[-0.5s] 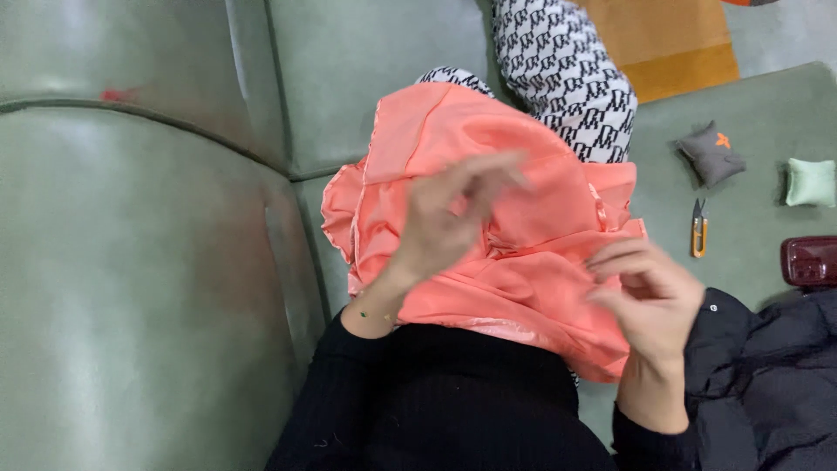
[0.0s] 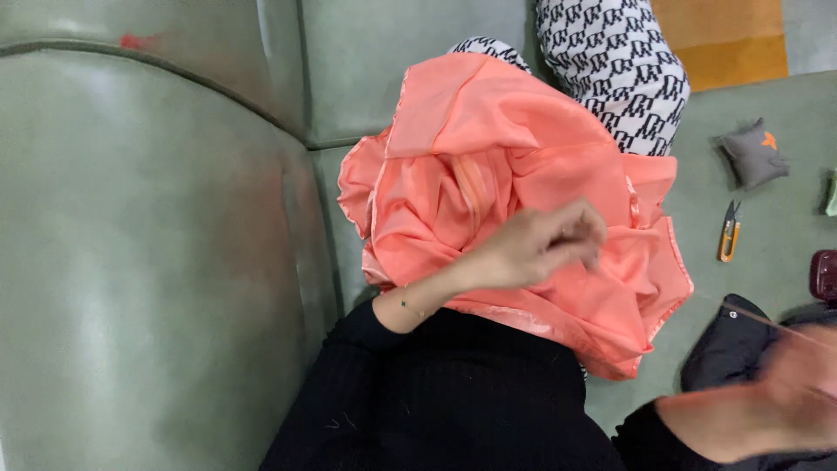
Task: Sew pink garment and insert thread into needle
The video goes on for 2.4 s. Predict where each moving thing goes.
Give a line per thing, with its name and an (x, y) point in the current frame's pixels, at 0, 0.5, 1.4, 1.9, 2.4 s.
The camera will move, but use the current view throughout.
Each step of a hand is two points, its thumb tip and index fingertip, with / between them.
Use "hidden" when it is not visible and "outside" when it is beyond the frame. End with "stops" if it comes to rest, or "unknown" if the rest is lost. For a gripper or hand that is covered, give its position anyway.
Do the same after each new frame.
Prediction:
pink satin garment: (510, 209) (520, 209) (543, 200) (526, 195) (524, 197)
sewing needle with pink thread: (782, 328) (722, 310) (599, 271) (548, 266) (541, 266)
left hand: (593, 249)/(593, 244) (391, 128)/(387, 114) (576, 231)/(588, 159) (533, 249)/(531, 224) (529, 261)/(529, 220)

